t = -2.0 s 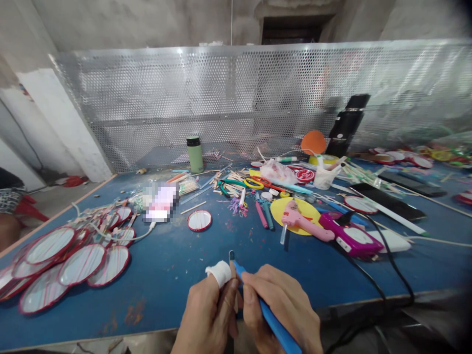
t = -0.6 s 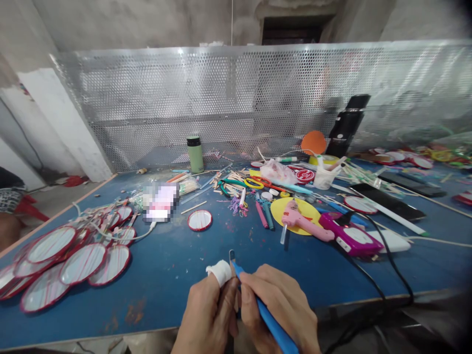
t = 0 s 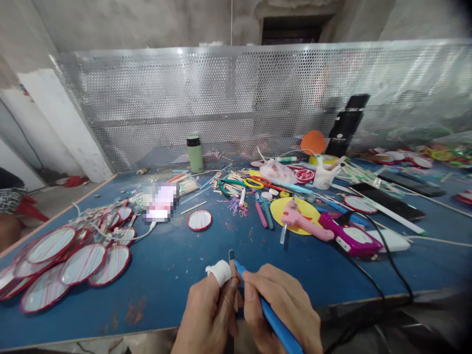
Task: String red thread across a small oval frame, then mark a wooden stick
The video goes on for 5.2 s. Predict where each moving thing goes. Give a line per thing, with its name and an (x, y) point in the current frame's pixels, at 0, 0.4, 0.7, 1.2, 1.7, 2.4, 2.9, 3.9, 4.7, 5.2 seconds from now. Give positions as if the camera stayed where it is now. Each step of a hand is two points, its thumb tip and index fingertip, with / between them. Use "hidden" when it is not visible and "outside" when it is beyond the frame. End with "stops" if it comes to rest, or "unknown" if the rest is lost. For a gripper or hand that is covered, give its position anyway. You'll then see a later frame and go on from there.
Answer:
blue marker: (267, 310) (264, 309) (266, 308) (268, 308) (267, 308) (265, 309) (262, 310) (265, 309) (265, 310) (309, 320)
left hand: (242, 282)/(242, 299) (243, 283)/(242, 299) (242, 282)/(244, 298) (242, 280)/(242, 298) (241, 281)/(241, 299) (243, 283)/(242, 300) (243, 280)/(240, 302) (241, 281)/(241, 299) (243, 282)/(243, 297) (237, 275)/(242, 288)
right hand: (252, 283)/(244, 281) (251, 283)/(242, 280) (253, 283)/(245, 279) (255, 283)/(247, 279) (253, 283)/(245, 279) (256, 284)/(246, 282) (249, 283)/(241, 281) (252, 283)/(243, 281) (253, 284)/(244, 281) (283, 290)/(273, 283)

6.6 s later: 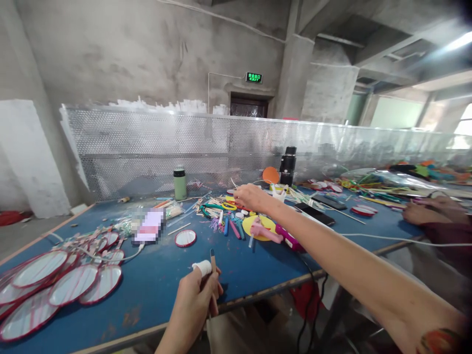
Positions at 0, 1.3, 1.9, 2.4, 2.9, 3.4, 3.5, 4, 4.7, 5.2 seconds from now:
wooden stick with a colored tip: (215, 273) (214, 271) (221, 263) stops
white marker with a pink end: hidden (261, 236) (255, 253) (251, 261) stops
left hand: (223, 270)/(221, 278) (222, 266)/(219, 281) (228, 255)/(226, 264) (229, 262)/(229, 277) (230, 262)/(230, 274) stops
right hand: (235, 204)/(237, 200) (251, 231)/(251, 235) (241, 243)/(233, 248) (239, 254)/(234, 255) (236, 253)/(230, 256) stops

